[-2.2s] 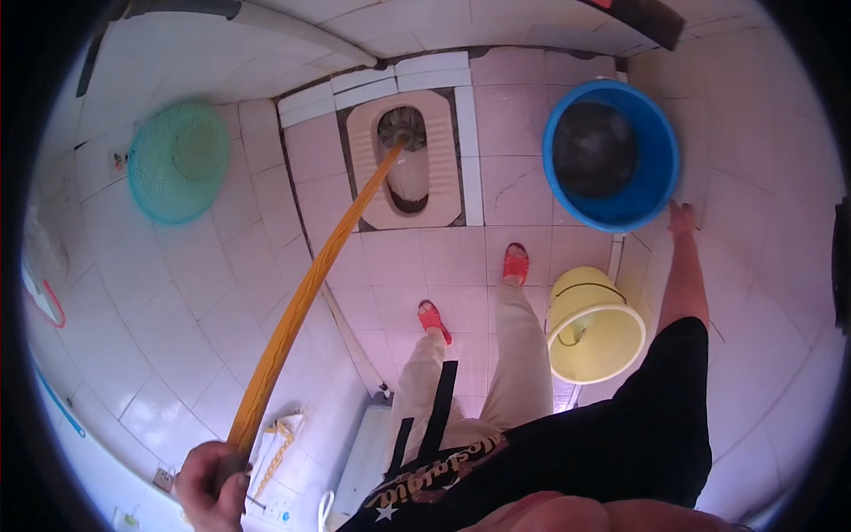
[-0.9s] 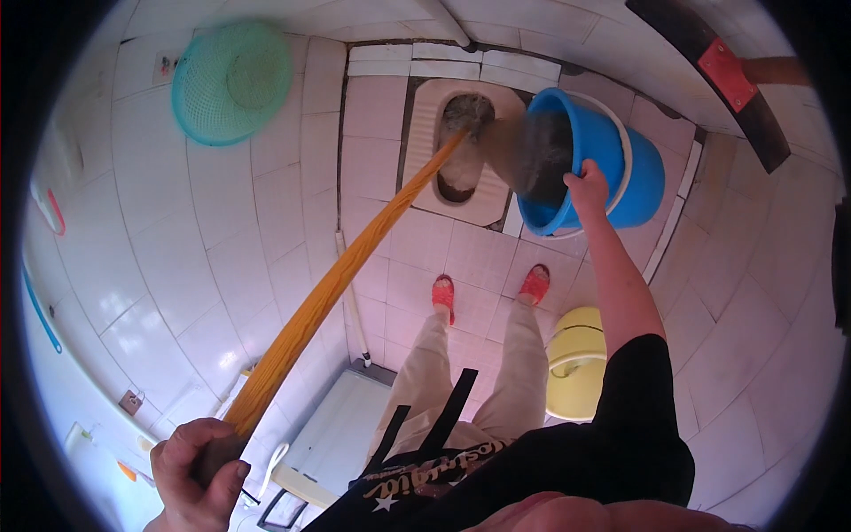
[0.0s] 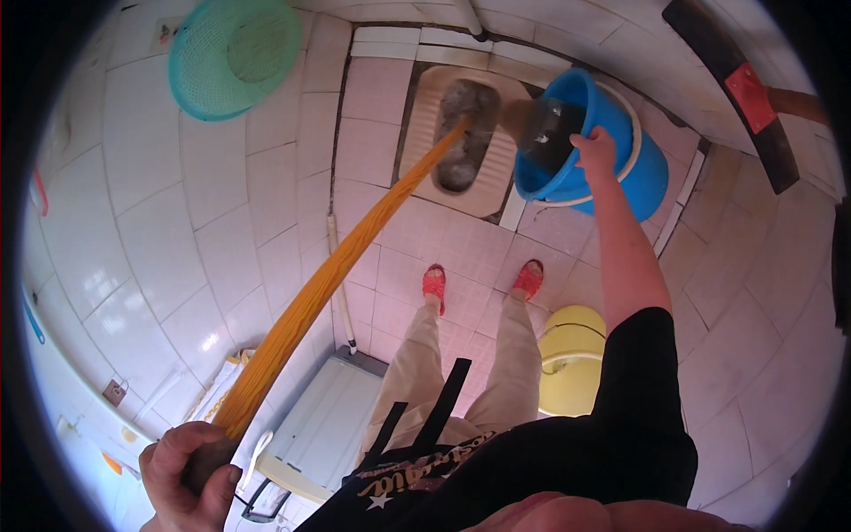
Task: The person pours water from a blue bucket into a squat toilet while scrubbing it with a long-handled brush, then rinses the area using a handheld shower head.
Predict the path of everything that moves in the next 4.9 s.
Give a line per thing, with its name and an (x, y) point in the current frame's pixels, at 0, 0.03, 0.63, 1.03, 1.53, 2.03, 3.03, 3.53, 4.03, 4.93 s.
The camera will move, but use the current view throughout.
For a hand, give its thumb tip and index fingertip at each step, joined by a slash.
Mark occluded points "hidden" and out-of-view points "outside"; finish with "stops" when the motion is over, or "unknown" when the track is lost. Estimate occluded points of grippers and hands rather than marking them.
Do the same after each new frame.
mop with long yellow handle: (352, 247) (354, 246) (387, 218) (403, 224) (372, 239) (362, 274) (380, 287) (224, 317) (236, 303) (356, 299)
blue plastic bucket: (590, 149) (592, 148) (631, 214) (594, 196) (594, 199) (598, 179) (584, 249) (528, 242) (528, 236) (608, 273)
left hand: (234, 473)/(211, 440) (234, 473)/(211, 440) (216, 471)/(204, 431) (234, 479)/(224, 443) (236, 474)/(211, 429) (284, 427)/(276, 409) (332, 415)/(326, 402) (210, 350)/(199, 337) (234, 360)/(221, 344) (339, 366)/(338, 359)
right hand: (574, 136)/(586, 143) (581, 137)/(592, 144) (632, 282)/(637, 277) (607, 270)/(610, 269) (584, 273)/(583, 263) (595, 248)/(591, 240) (599, 314)/(595, 309) (527, 263)/(529, 263) (480, 239)/(487, 231) (603, 334)/(606, 325)

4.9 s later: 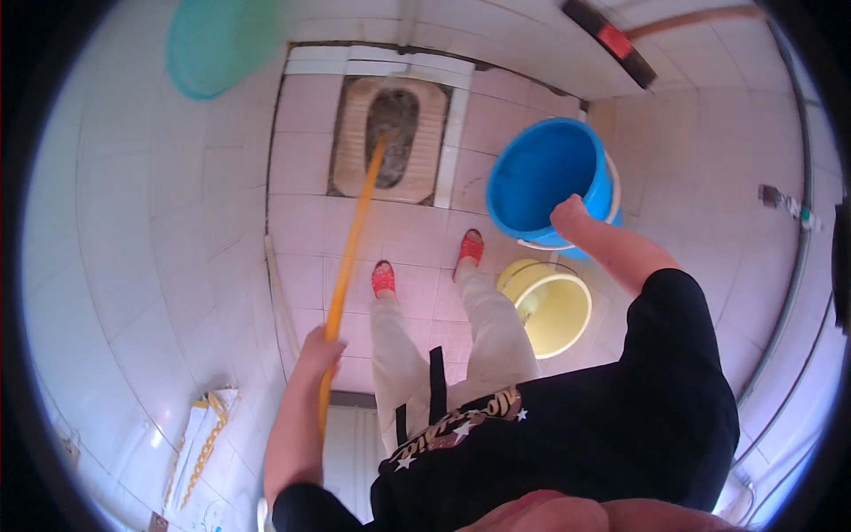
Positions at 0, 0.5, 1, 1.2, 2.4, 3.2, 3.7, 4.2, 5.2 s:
mop with long yellow handle: (348, 259) (363, 255) (387, 239) (387, 229) (358, 289) (404, 363) (359, 371) (341, 393) (377, 358)
blue plastic bucket: (552, 185) (542, 201) (580, 139) stops
left hand: (345, 343)/(340, 338) (333, 449)/(325, 432) (361, 408)/(351, 398) (357, 377)/(347, 369) (430, 321)/(416, 316) (419, 366)/(409, 366) (347, 384)/(343, 388) (331, 419)/(329, 420) (329, 411)/(338, 379)
right hand: (568, 229)/(566, 224) (570, 236)/(566, 235) (574, 187)/(573, 186) (556, 215)/(554, 214) (634, 529)/(631, 527) unknown

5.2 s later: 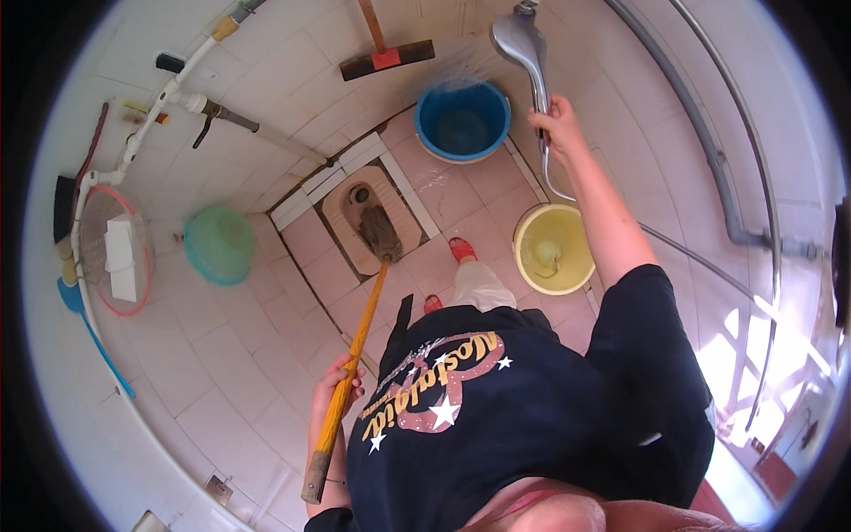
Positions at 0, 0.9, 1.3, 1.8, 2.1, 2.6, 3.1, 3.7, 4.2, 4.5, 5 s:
mop with long yellow handle: (360, 335) (372, 316) (370, 316) (370, 312) (372, 311) (366, 311) (286, 306) (342, 273) (315, 307) (287, 317) (281, 295)
chrome handheld shower head: (529, 60) (470, 56) (473, 62) (487, 79) (506, 68) (459, 46) (387, 137) (287, 165) (241, 202) (254, 161) (405, 128)
left hand: (344, 372)/(348, 356) (366, 361)/(368, 345) (362, 358)/(365, 344) (364, 354)/(367, 340) (369, 353)/(371, 339) (364, 346)/(365, 335) (274, 339)/(285, 339) (339, 282)/(342, 275) (299, 351)/(311, 336) (277, 375)/(280, 360) (273, 334)/(272, 322)
right hand: (531, 117)/(543, 100) (503, 104)/(510, 85) (501, 114)/(507, 95) (516, 129)/(520, 113) (530, 115)/(537, 101) (485, 102)/(491, 84) (427, 187)/(426, 166) (345, 207)/(338, 184) (297, 210)/(287, 193) (312, 182)/(305, 160) (443, 187)/(452, 165)

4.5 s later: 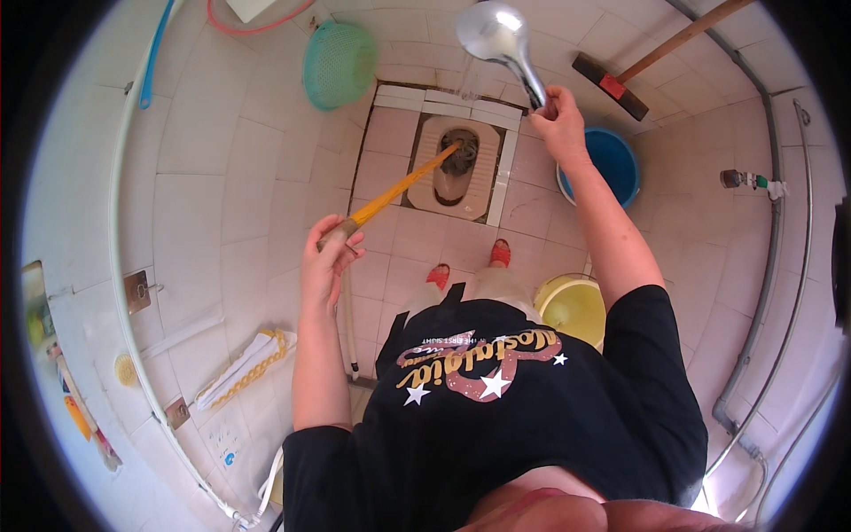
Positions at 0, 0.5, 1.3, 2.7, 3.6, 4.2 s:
mop with long yellow handle: (399, 188) (412, 164) (464, 194) (427, 204) (401, 181) (409, 158)
chrome handheld shower head: (508, 48) (632, 162) (551, 435) (448, 338) (299, 285) (336, 224)
left hand: (335, 230)/(342, 217) (366, 188)/(370, 176) (401, 177)/(407, 176) (393, 187)/(401, 184) (366, 178)/(375, 176) (374, 137)/(384, 137)
right hand: (535, 115)/(545, 96) (603, 219)/(619, 211) (517, 437)/(522, 438) (430, 378)/(444, 374) (342, 306)/(336, 294) (379, 262)/(377, 249)

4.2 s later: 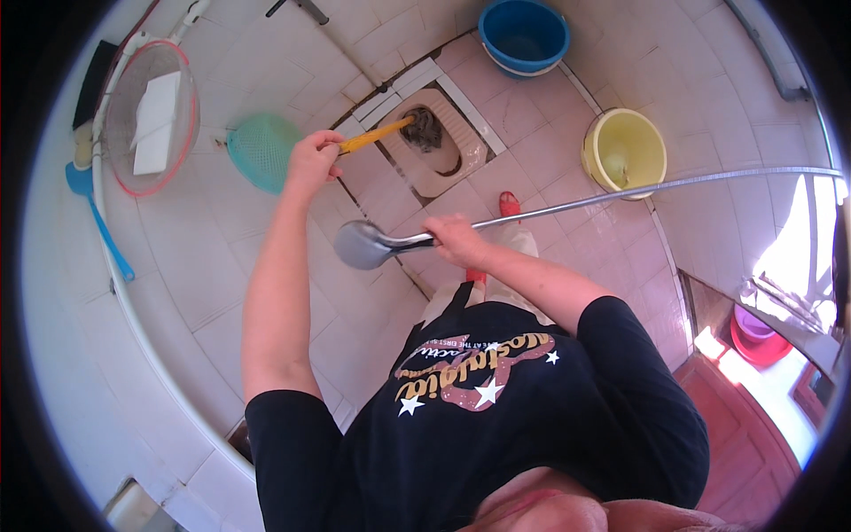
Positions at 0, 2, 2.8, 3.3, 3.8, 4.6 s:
mop with long yellow handle: (375, 136) (409, 37) (415, 52) (409, 48) (395, 44) (364, 73)
chrome handheld shower head: (375, 245) (627, 70) (515, 98) (510, 96) (520, 87) (497, 90)
left hand: (332, 146)/(341, 141) (356, 22)/(363, 25) (353, 54)/(359, 57) (349, 48)/(358, 50) (335, 47)/(347, 48) (311, 80)/(323, 81)
right hand: (437, 241)/(425, 232) (599, 107)/(608, 104) (534, 138)/(540, 127) (535, 132)/(538, 122) (541, 125)/(546, 115) (523, 129)/(530, 116)

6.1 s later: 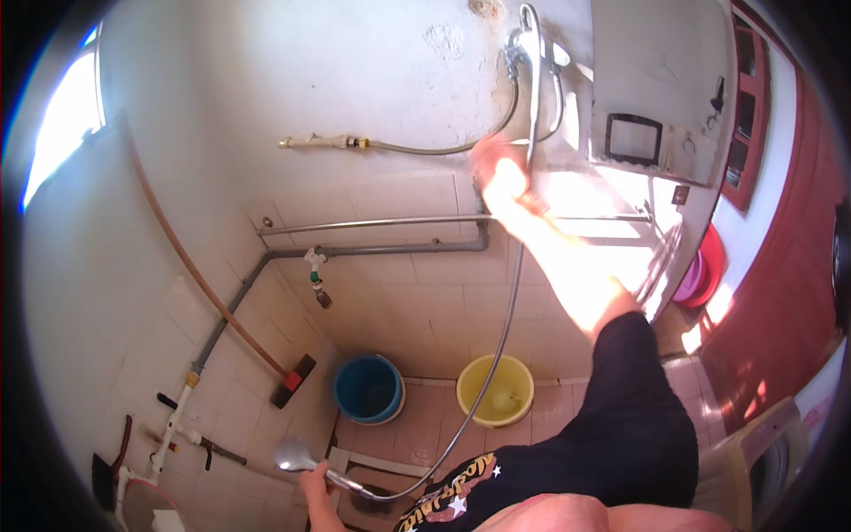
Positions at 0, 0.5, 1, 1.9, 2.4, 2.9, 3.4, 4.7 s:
mop with long yellow handle: (348, 489) (363, 494) (362, 488) (359, 479) (341, 482) (349, 531) (297, 525) (290, 514)
chrome handheld shower head: (303, 460) (307, 453) (334, 444) outside hidden hidden hidden hidden
left hand: (328, 462)/(326, 465) (329, 457)/(328, 464) (355, 443)/(354, 453) (338, 465)/(339, 469) (328, 498)/(325, 496) outside outside (318, 520)/(315, 528)
right hand: (492, 155)/(489, 151) (554, 60)/(554, 57) (379, 470)/(377, 463) outside unknown

